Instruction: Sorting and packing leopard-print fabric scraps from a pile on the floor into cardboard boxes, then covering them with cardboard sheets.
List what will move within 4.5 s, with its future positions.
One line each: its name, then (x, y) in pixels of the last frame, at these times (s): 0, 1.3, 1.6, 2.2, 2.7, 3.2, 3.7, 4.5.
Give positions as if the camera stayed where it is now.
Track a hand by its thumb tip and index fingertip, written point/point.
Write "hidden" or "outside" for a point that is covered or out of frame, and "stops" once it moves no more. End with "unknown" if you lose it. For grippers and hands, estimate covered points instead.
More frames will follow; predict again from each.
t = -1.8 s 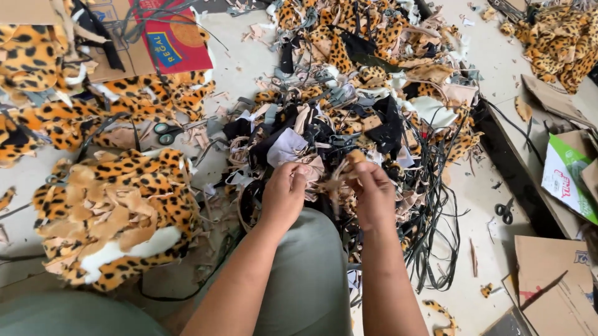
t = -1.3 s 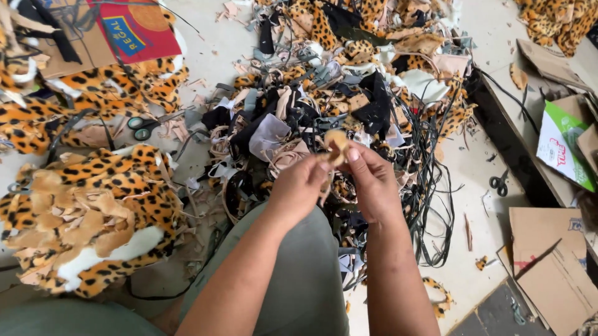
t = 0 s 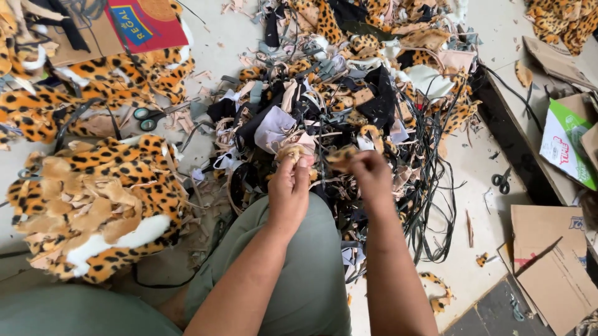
tan fabric scrap: (293, 154) (15, 224) (9, 233) (54, 220) hidden hidden hidden hidden
left hand: (302, 159)/(309, 160) outside/(9, 217) outside/(10, 240) outside/(1, 215) (87, 207)/(60, 191) outside outside outside
right hand: (344, 163)/(343, 159) (136, 195)/(140, 188) (152, 199)/(142, 200) (117, 202)/(96, 191) (116, 215)/(104, 194) outside outside outside

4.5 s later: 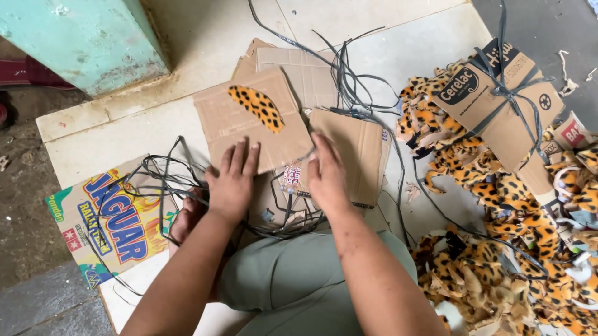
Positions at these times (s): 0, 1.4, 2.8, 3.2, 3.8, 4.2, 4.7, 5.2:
plain brown cardboard sheet: (252, 121) (503, 287) outside outside outside outside outside outside
oval leopard-print fabric scrap: (257, 107) (506, 241) (486, 335) (486, 335) (486, 335) (486, 335) outside outside
black plastic strap: (159, 182) (159, 182) (321, 195) (326, 198) (351, 187) stops
left hand: (246, 172)/(255, 144) (444, 304)/(448, 245) (414, 258)/(405, 259) (420, 285)/(410, 255) (500, 296)/(523, 296) outside outside outside
right hand: (313, 160)/(312, 133) (509, 278)/(520, 267) outside outside outside outside outside outside

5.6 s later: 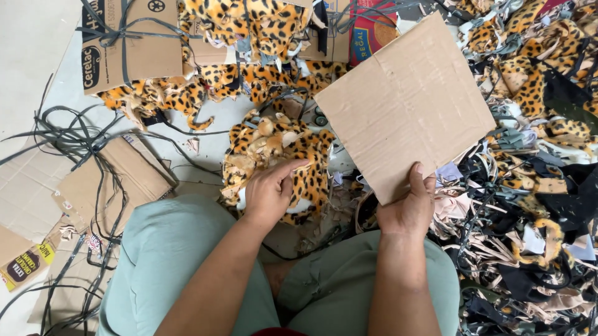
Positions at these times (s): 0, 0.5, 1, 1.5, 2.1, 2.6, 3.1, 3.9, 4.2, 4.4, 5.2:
plain brown cardboard sheet: (405, 107) (406, 105) (405, 108) (403, 107) (396, 104) (306, 140) (275, 161) (276, 154) (276, 155) (277, 155) (280, 166)
left hand: (287, 172)/(306, 160) (297, 178)/(313, 168) (303, 182)/(310, 174) (292, 176)/(310, 167) (286, 210)/(277, 213) (189, 165)/(215, 172) (226, 183)/(208, 156) (277, 154)/(277, 137) (276, 155)/(278, 136) (282, 152)/(279, 129) (509, 248)/(506, 225)
right hand: (421, 164)/(422, 166) (422, 164)/(421, 167) (423, 165)/(422, 170) (421, 166)/(421, 169) (416, 165)/(417, 166) (351, 171)/(353, 164) (316, 174)/(342, 156) (280, 162)/(277, 141) (280, 160)/(281, 138) (297, 178)/(294, 154) (506, 228)/(515, 214)

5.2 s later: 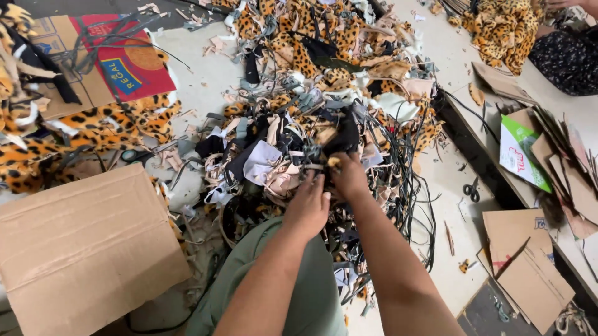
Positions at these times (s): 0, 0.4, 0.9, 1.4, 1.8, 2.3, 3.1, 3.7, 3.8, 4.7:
bunch of black, white and leopard scraps: (344, 138) (396, 104) (332, 160) (329, 158) (388, 113) (409, 96) (317, 127) (111, 225) (112, 229) (101, 225)
black fabric piece with loop: hidden hidden hidden hidden hidden hidden (218, 148) (39, 257) (44, 263) (25, 269)
left hand: (328, 192)/(321, 174) (307, 189)/(299, 173) (308, 188)/(308, 162) (298, 198)/(291, 167) (305, 199)/(298, 175) (337, 205)/(303, 162) (181, 137)/(229, 109) (18, 263)/outside (6, 284)/outside outside
right hand: (331, 170)/(331, 157) (413, 135)/(409, 110) (329, 196)/(318, 176) (314, 180)/(319, 167) (395, 111)/(407, 105) (427, 109)/(438, 76) (319, 137)/(319, 126) (108, 218)/(119, 204) (128, 215)/(143, 197) (104, 207)/(109, 197)

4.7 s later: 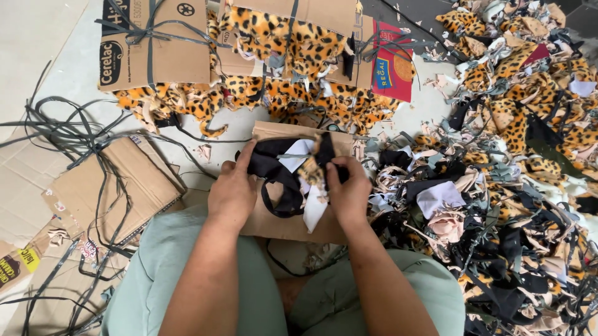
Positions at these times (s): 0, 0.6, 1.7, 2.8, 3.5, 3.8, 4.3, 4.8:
black fabric piece with loop: (274, 173) (263, 158) (276, 169) stops
black fabric scrap with beige strands: hidden hidden hidden (558, 307) (572, 287) outside (520, 261) outside
left hand: (250, 178)/(248, 143) (323, 187)/(319, 155) (284, 163)/(292, 133) (418, 222)/(432, 196) (487, 284)/(486, 248) (493, 284)/(495, 250) (487, 287)/(483, 263) (495, 286)/(488, 271)
right hand: (329, 163)/(335, 158) (337, 184)/(337, 164) (310, 184)/(312, 156) (479, 258)/(489, 238) outside outside (486, 275)/(531, 252) outside

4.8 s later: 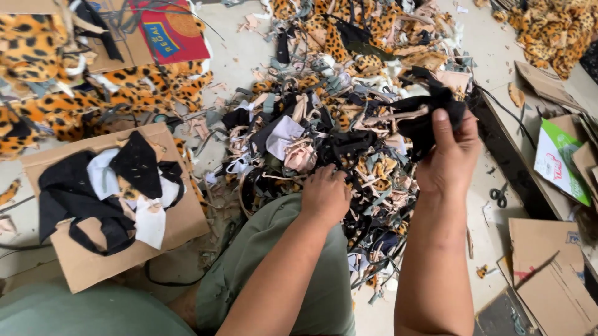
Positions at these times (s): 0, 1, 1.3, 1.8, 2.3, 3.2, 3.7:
black fabric scrap with beige strands: (430, 117) (72, 230) (61, 232) (60, 232) (47, 238) (96, 211) (96, 209)
left hand: (346, 187)/(341, 176) (65, 227)/(59, 220) (55, 228)/(52, 219) (59, 224)/(54, 218) (41, 222)/(7, 226) (121, 210)/(110, 206) (123, 211)/(113, 198)
right hand: (435, 106)/(443, 103) (151, 183)/(130, 178) (134, 211)/(122, 200) (127, 215)/(94, 220) (165, 172)/(156, 173) (167, 185)/(173, 162) (156, 202)/(149, 175)

